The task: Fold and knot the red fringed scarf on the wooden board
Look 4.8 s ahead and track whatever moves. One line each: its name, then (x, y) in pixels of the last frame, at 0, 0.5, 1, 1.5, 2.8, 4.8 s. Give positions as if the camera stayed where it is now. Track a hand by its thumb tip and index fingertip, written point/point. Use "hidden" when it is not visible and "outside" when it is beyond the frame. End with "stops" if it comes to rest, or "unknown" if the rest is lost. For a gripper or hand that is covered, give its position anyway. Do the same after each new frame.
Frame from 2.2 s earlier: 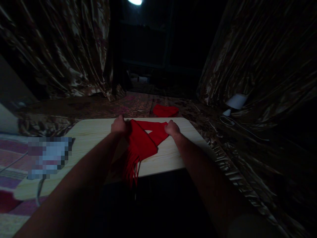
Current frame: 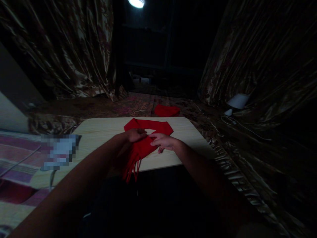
left hand: (147, 134)/(146, 133) (147, 134)/(147, 132) (146, 135)/(147, 132) (147, 135)/(148, 133) (147, 137)/(146, 131) (131, 134)/(130, 132)
right hand: (150, 145)/(147, 136) (153, 144)/(151, 141) (157, 145)/(154, 147) (160, 144)/(158, 147) (156, 140)/(153, 131) (161, 142)/(158, 142)

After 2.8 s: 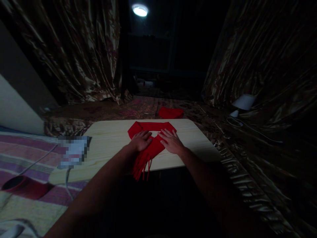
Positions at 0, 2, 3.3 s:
left hand: (152, 138)/(151, 133) (137, 135)/(136, 134) (157, 170)/(144, 160)
right hand: (161, 141)/(158, 133) (165, 143)/(162, 144) (156, 150)/(159, 149)

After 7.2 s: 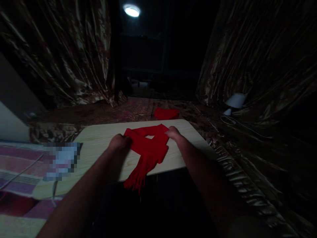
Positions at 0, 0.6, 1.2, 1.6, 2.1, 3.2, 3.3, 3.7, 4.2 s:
red fringed scarf: (149, 147) (146, 145) (146, 149) (141, 152) (140, 152) (143, 153) (145, 151) (145, 152) (148, 148)
left hand: (130, 136)/(126, 142) (130, 132)/(124, 135) (142, 141)/(145, 137) (141, 142)/(145, 137) (141, 142)/(146, 137) (143, 145)/(146, 138) (144, 145)/(146, 138) (144, 146)/(146, 139) (143, 143)/(146, 138)

